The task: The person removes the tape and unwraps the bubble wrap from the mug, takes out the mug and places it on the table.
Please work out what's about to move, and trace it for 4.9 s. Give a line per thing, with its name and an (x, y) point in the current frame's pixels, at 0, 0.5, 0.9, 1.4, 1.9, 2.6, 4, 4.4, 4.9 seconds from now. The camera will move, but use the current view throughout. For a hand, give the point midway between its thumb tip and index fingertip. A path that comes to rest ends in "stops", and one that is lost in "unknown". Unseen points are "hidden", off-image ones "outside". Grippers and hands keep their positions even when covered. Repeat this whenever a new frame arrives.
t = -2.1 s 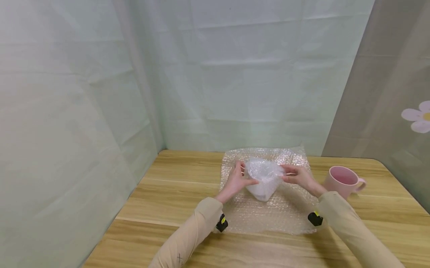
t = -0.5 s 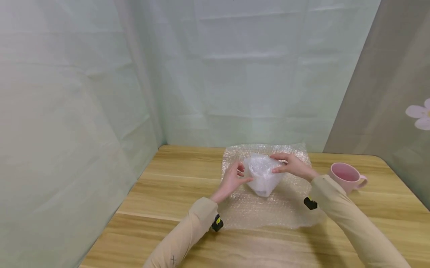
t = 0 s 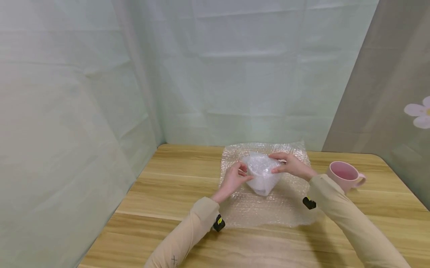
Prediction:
left hand: (244, 175) (246, 177) (246, 179) (247, 180) (245, 180) (244, 177) (238, 160) (241, 164) (241, 165)

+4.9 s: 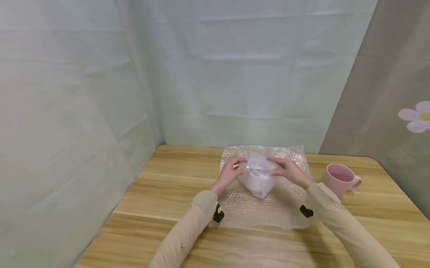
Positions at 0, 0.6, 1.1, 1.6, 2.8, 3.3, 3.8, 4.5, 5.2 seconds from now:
left hand: (240, 166) (242, 167) (242, 167) (242, 167) (242, 168) (242, 168) (242, 168) (239, 164) (228, 156)
right hand: (261, 166) (265, 160) (273, 153) (281, 154) (278, 157) (265, 166) (261, 171) stops

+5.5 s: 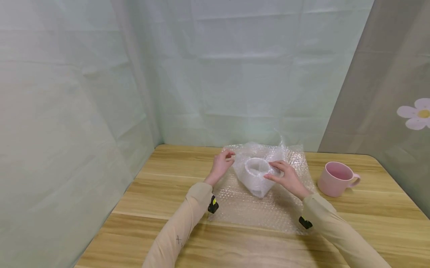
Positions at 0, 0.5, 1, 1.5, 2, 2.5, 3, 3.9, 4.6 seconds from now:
bubble wrap sheet: (258, 170) (258, 169) (258, 169) (258, 169) (258, 169) (259, 169) (259, 169) (262, 170) (268, 172)
left hand: (227, 158) (227, 161) (232, 158) (242, 163) stops
right hand: (260, 171) (260, 171) (260, 171) (260, 171) (260, 170) (259, 162) (255, 160) (268, 158) (284, 170)

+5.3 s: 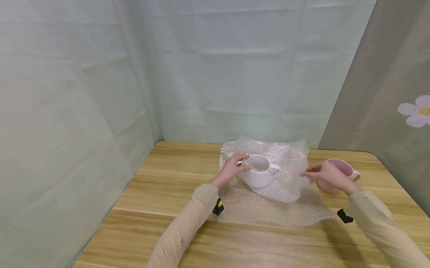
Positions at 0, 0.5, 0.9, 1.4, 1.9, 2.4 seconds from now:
right hand: (296, 176) (302, 192) (303, 199) (303, 197) (300, 184) (284, 170)

